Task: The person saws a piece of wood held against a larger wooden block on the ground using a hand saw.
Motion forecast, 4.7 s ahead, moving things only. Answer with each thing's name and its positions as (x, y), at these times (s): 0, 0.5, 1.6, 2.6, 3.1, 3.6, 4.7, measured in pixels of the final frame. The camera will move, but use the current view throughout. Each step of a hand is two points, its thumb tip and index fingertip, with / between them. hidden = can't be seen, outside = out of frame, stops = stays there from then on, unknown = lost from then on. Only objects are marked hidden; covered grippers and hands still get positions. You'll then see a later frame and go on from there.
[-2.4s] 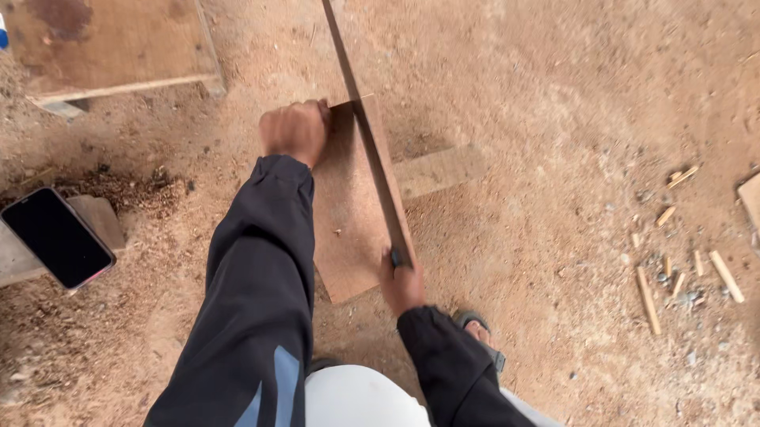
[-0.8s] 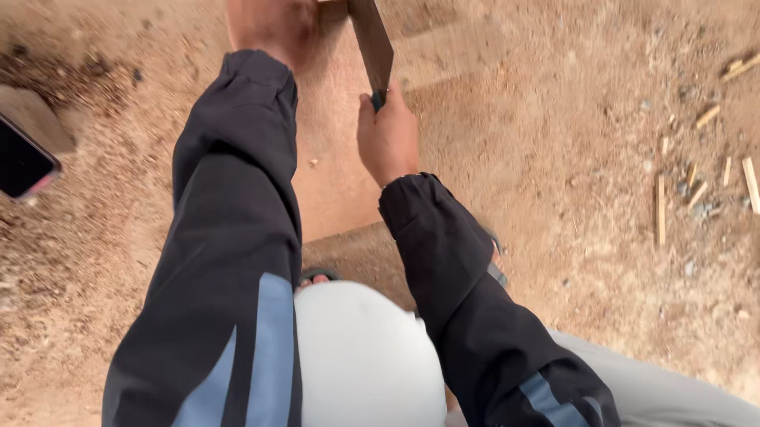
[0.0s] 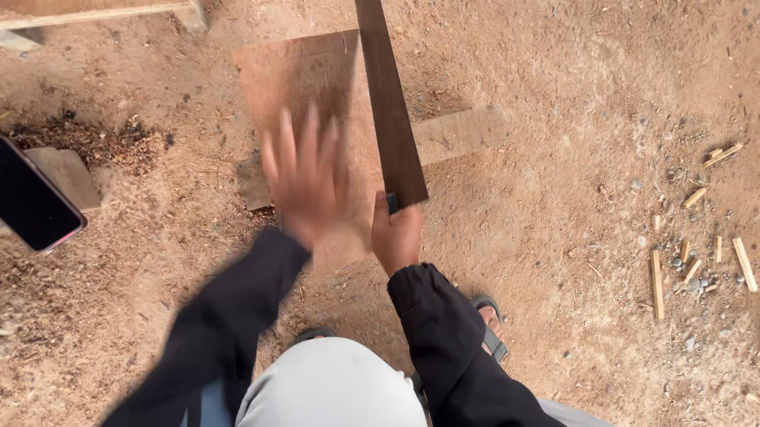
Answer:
hand saw: (391, 116) (385, 121) (367, 103) (391, 75) (378, 116) (383, 117) (380, 131)
flat reddish wooden board: (323, 148) (315, 134) (337, 146) (346, 139) (339, 143) (341, 142) (342, 137)
left hand: (340, 163)/(326, 124) (361, 232)/(346, 193) (320, 61)/(296, 25) (341, 52)/(311, 45) (332, 61)/(300, 55) (329, 58)/(300, 52) (325, 53)/(300, 46)
right hand: (380, 194)/(385, 198) (376, 194)/(380, 213) (375, 188)/(379, 175) (383, 151)/(393, 143) (385, 208)/(393, 195) (389, 204)/(397, 194) (386, 218)/(393, 214)

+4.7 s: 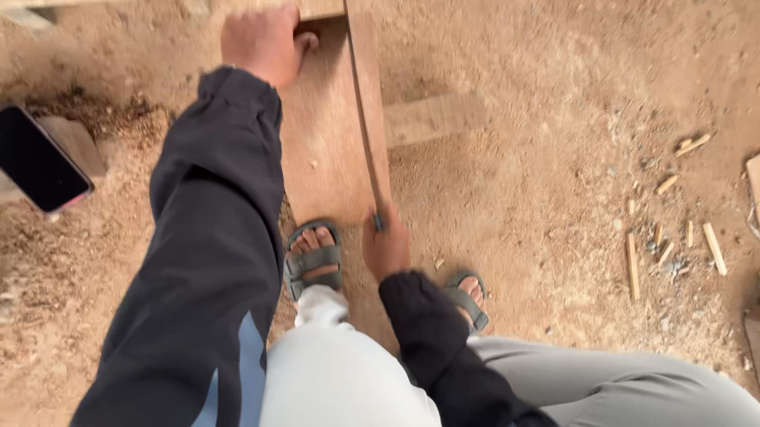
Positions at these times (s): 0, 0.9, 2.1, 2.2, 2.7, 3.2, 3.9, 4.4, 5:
hand saw: (361, 116) (378, 86) (368, 112) (375, 96) (375, 80) (363, 115) (366, 39) (389, 22) (377, 27)
flat reddish wooden board: (325, 121) (329, 120) (321, 135) (326, 137) (330, 116) (323, 134) (323, 134) (334, 135) (327, 132)
left hand: (310, 40)/(286, 32) (320, 41)/(297, 38) (311, 44)/(292, 25) (313, 52)/(294, 34) (307, 45)/(293, 22) (311, 42)/(293, 20) (311, 46)/(296, 37) (326, 48)/(308, 40) (318, 41)/(299, 41)
right hand: (366, 201)/(373, 198) (372, 174)/(382, 192) (367, 198)/(377, 198) (369, 186)/(376, 196) (367, 168)/(377, 186) (367, 211)/(371, 202) (354, 81)/(373, 83) (375, 82)/(391, 74) (371, 95)/(378, 86)

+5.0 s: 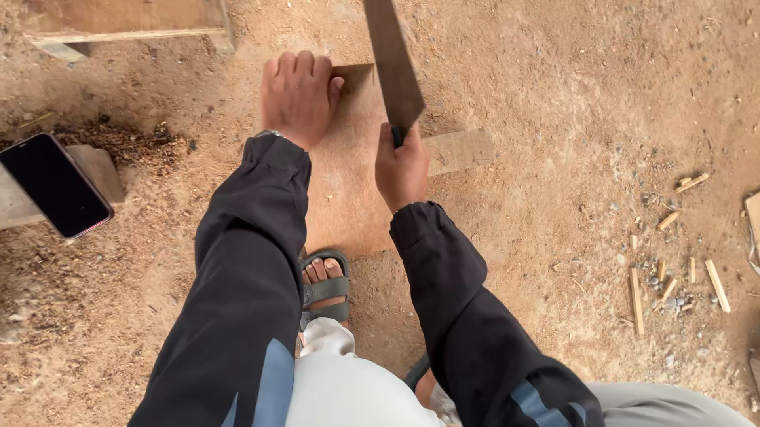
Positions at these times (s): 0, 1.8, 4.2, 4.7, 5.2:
hand saw: (394, 65) (403, 108) (385, 124) (382, 117) (369, 129)
left hand: (338, 77)/(320, 76) (322, 71)/(318, 76) (314, 70)/(310, 77) (325, 85)/(315, 79) (319, 110)/(296, 84)
right hand: (387, 127)/(393, 118) (394, 155)/(402, 144) (378, 173)/(393, 167) (362, 169)/(386, 154) (366, 186)/(378, 181)

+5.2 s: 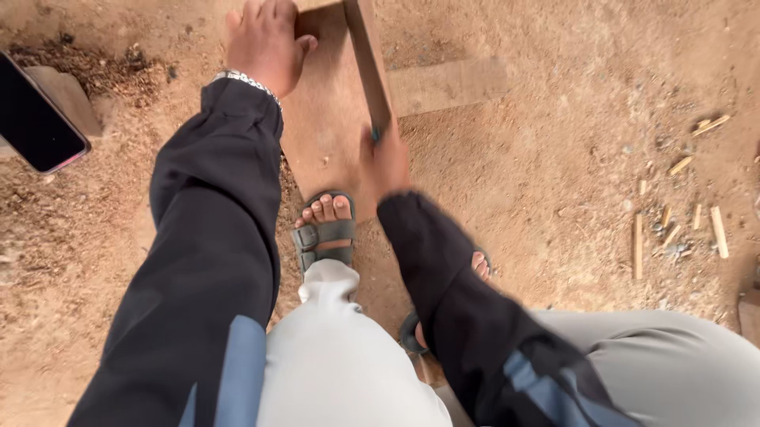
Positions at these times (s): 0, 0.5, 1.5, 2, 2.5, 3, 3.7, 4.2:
hand saw: (368, 65) (374, 34) (355, 26) (364, 40) (362, 33) (362, 52) (363, 48) (366, 25)
flat reddish wooden board: (331, 114) (334, 112) (326, 131) (332, 124) (330, 123) (330, 125) (331, 124) (333, 118)
left hand: (312, 41)/(285, 8) (320, 42)/(298, 23) (315, 42)/(297, 26) (313, 35)/(292, 25) (322, 48)/(299, 28) (316, 35)/(296, 21) (319, 44)/(298, 23) (320, 44)/(300, 29)
right hand: (365, 131)/(379, 126) (374, 109)/(386, 99) (361, 96)/(374, 82) (369, 115)/(384, 91) (358, 91)/(373, 67) (366, 143)/(383, 122) (368, 137)/(387, 107) (365, 101)/(380, 83)

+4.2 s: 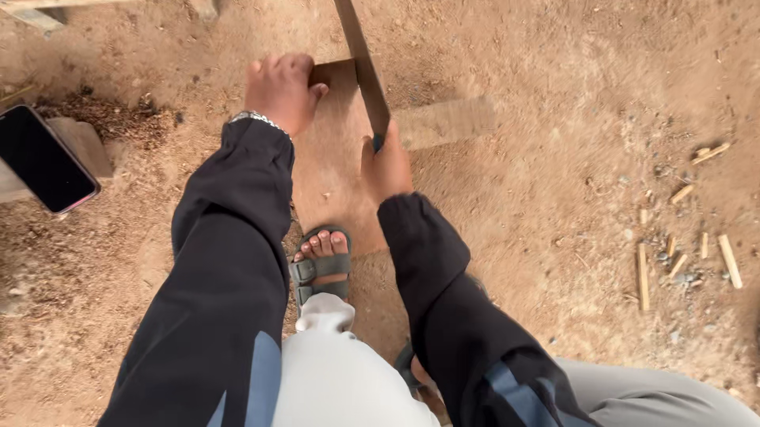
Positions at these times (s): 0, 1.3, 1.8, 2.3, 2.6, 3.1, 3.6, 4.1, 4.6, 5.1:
hand saw: (367, 74) (370, 79) (368, 91) (371, 80) (373, 74) (370, 73) (372, 67) (368, 76) (369, 83) (369, 74)
right hand: (366, 140)/(381, 124) (372, 156)/(393, 137) (372, 167)/(393, 145) (372, 161)/(387, 146) (374, 155)/(392, 135) (374, 158)/(399, 131) (373, 143)/(389, 126) (374, 155)/(389, 141) (374, 163)/(390, 142) (371, 148)/(386, 138)

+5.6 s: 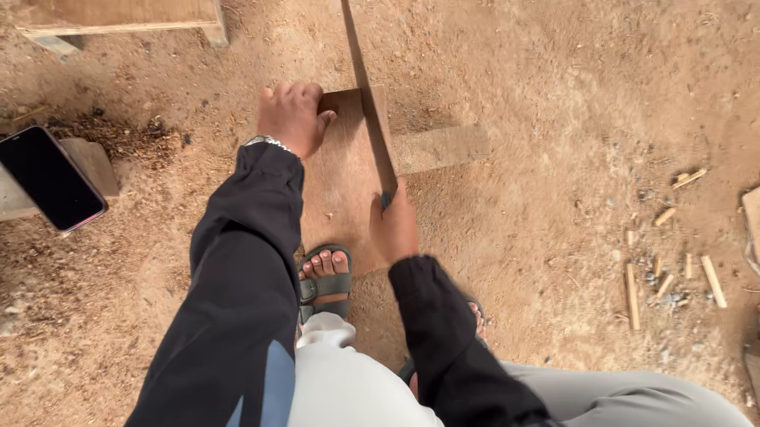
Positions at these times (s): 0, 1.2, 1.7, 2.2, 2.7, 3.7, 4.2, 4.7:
hand saw: (370, 109) (372, 121) (370, 114) (374, 125) (371, 145) (377, 133) (376, 138) (374, 133)
right hand: (378, 196)/(402, 174) (374, 186)/(386, 172) (369, 172)/(380, 168) (370, 167)/(380, 158) (371, 206)/(380, 196) (372, 187)/(385, 182) (372, 201)/(386, 188) (372, 209)/(383, 199)

